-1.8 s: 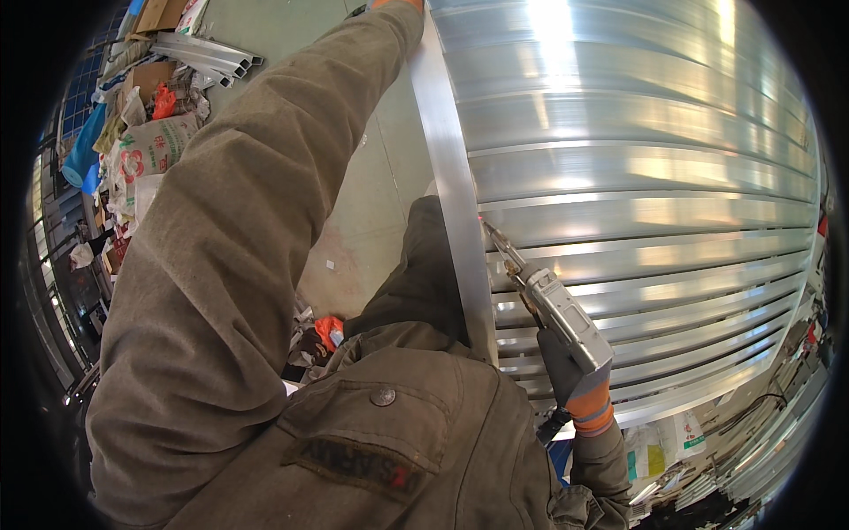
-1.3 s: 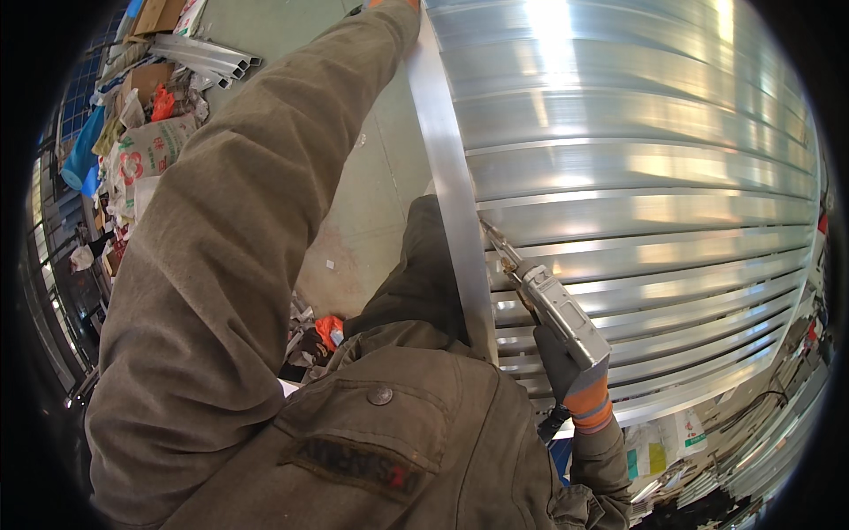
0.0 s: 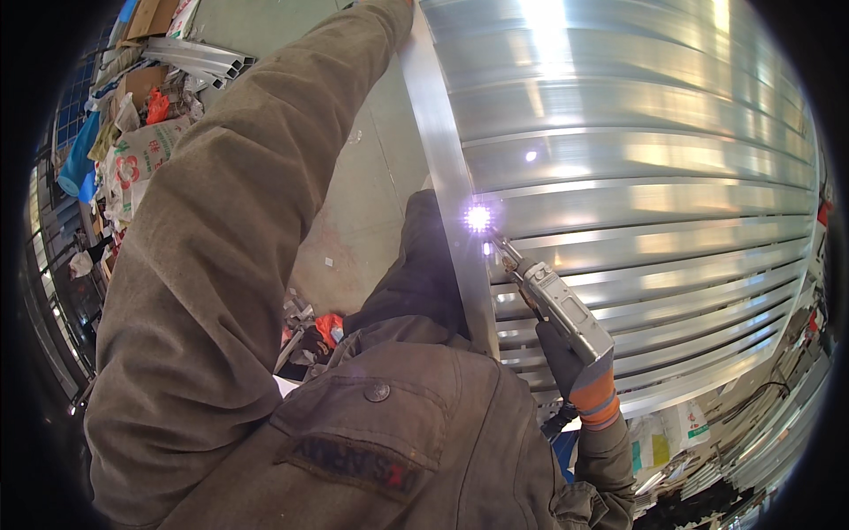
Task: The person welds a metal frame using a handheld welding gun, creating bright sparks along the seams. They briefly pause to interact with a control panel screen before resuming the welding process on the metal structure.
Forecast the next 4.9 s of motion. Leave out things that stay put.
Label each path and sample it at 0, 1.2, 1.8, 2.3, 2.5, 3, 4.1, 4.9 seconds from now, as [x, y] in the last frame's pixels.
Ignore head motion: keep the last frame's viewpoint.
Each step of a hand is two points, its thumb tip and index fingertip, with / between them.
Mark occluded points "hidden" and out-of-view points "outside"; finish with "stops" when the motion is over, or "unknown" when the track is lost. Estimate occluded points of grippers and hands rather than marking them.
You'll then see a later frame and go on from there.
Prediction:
silver handheld welding gun: [554, 297] [563, 304] [558, 239] [554, 238] [553, 237] [554, 237] [558, 246] [599, 276]
right hand: [542, 333]/[545, 309] [551, 343]/[554, 320] [549, 287]/[548, 271] [542, 285]/[543, 265] [541, 283]/[543, 259] [539, 284]/[542, 260] [545, 288]/[547, 262] [575, 328]/[577, 308]

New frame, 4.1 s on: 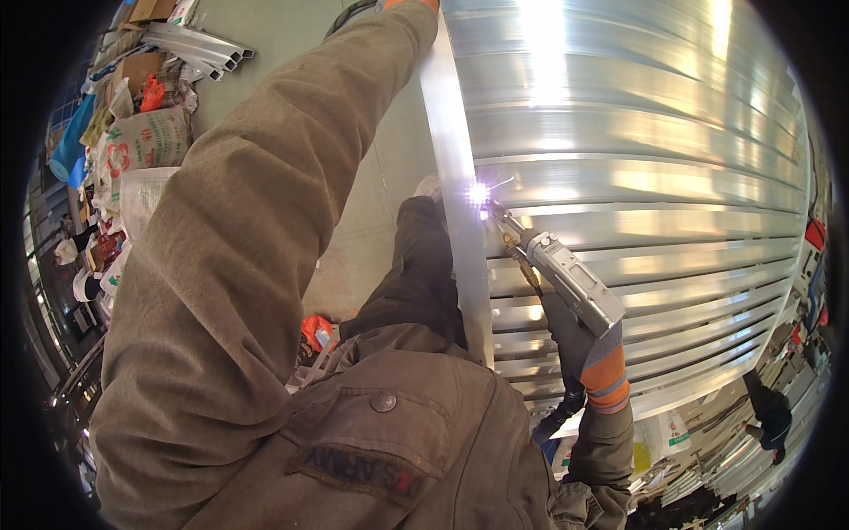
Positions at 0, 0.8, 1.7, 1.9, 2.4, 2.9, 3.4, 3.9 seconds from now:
silver handheld welding gun: [561, 268] [598, 297] [619, 366] [614, 290] [561, 208] [544, 207] [541, 200] [541, 199]
left hand: [467, 6]/outside outside outside outside outside outside outside outside
right hand: [547, 307]/[549, 282] [575, 345]/[576, 326] [581, 408]/[571, 396] [574, 355]/[572, 340] [544, 259]/[546, 241] [531, 254]/[535, 240] [528, 245]/[531, 231] [527, 246]/[531, 232]

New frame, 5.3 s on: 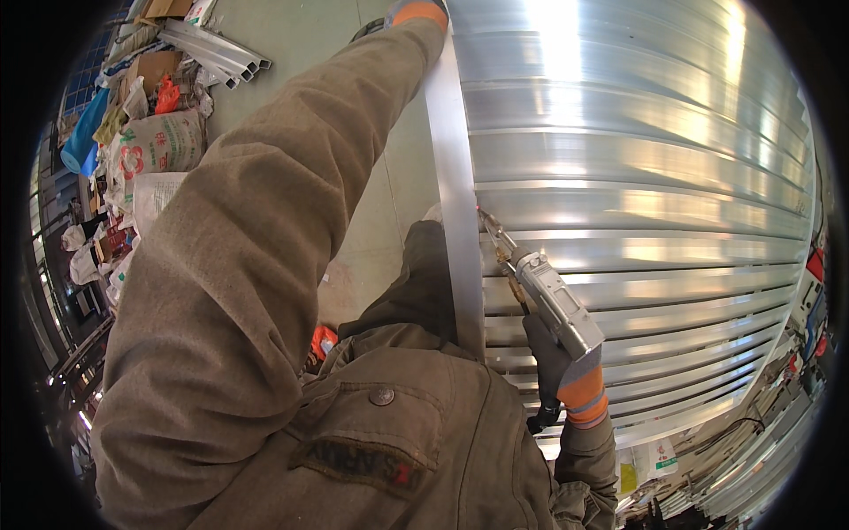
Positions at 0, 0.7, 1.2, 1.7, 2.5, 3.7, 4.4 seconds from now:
silver handheld welding gun: [548, 286] [549, 287] [549, 289] [551, 289] [566, 214] [554, 208] [554, 211]
right hand: [528, 327]/[532, 308] [528, 327]/[532, 306] [530, 329]/[536, 312] [533, 326]/[538, 303] [547, 265]/[547, 254] [536, 252]/[538, 235] [534, 256]/[537, 238]

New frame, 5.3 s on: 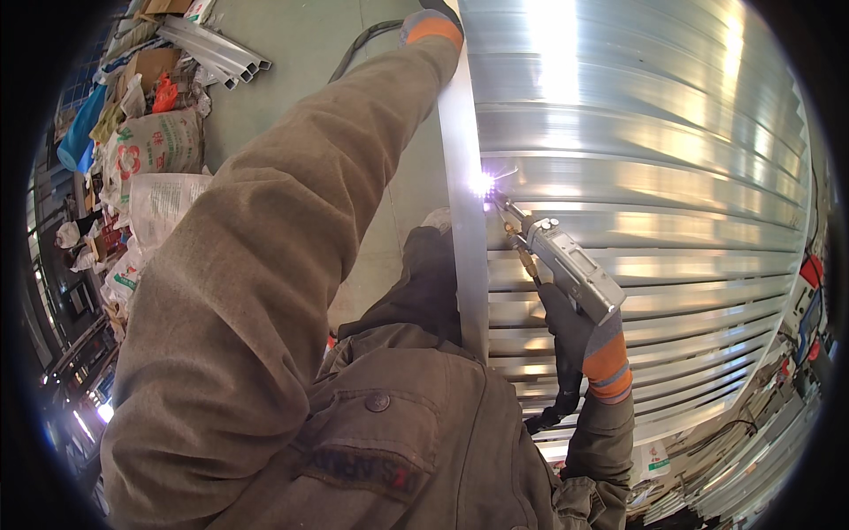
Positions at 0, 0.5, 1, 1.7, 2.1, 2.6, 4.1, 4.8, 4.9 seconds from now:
silver handheld welding gun: [564, 254] [562, 259] [572, 242] [566, 199] [561, 189] [559, 189] [564, 189] [566, 200] [568, 201]
left hand: [441, 34]/[435, 35] [448, 33]/[438, 37] [433, 16]/[435, 38] unknown
right hand: [545, 295]/[548, 278] [542, 295]/[544, 275] [556, 282]/[555, 270] [547, 241]/[551, 217] [542, 227]/[550, 218] [541, 231]/[549, 217] [543, 234]/[551, 217] [549, 241]/[551, 214] [551, 243]/[552, 214]

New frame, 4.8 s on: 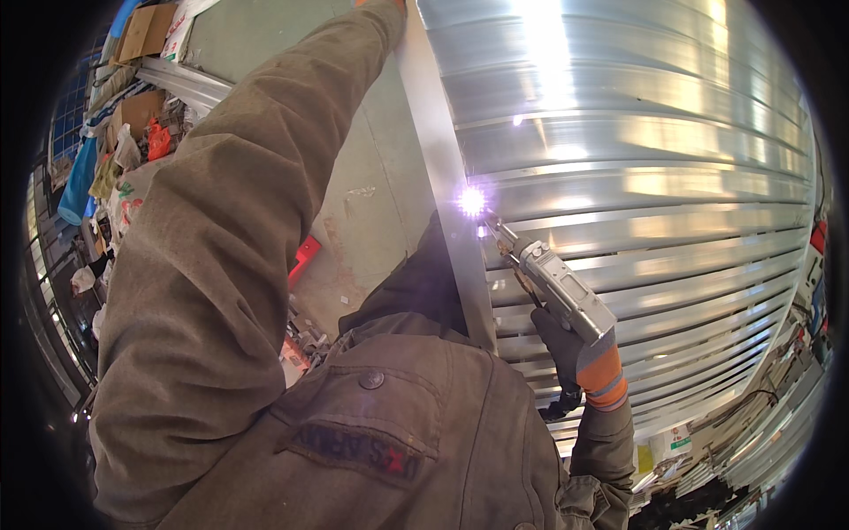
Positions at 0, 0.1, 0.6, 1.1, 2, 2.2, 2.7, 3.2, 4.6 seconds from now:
silver handheld welding gun: [556, 278] [557, 280] [559, 284] [572, 273] [565, 216] stops
right hand: [539, 320]/[541, 293] [540, 321]/[542, 293] [543, 324]/[545, 297] [555, 322]/[558, 281] [542, 266]/[548, 258] [541, 265]/[546, 255] [540, 266]/[544, 248] [542, 271]/[546, 252] [539, 267]/[549, 258]

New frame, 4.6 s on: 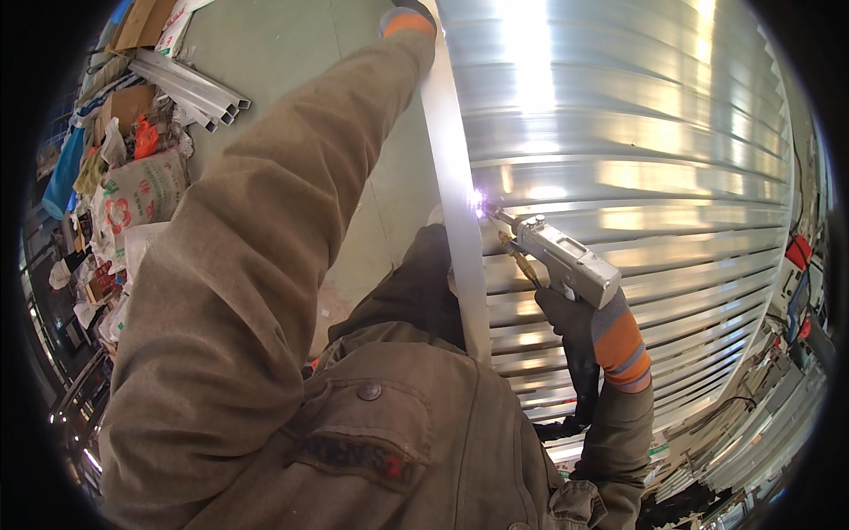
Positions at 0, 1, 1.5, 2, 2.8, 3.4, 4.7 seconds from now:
silver handheld welding gun: [560, 252] [563, 190] [560, 191] [562, 191] [561, 200] [559, 207] [558, 139]
left hand: [414, 8]/[411, 29] outside/[407, 28] outside/[406, 28] outside/[408, 29] [406, 6]/[413, 34] [399, 3]/[409, 33] outside
right hand: [540, 294]/[547, 285] [543, 231]/[547, 230] [541, 233]/[543, 224] [542, 230]/[547, 234] [542, 241]/[542, 228] [539, 245]/[542, 238] [543, 178]/[543, 157]

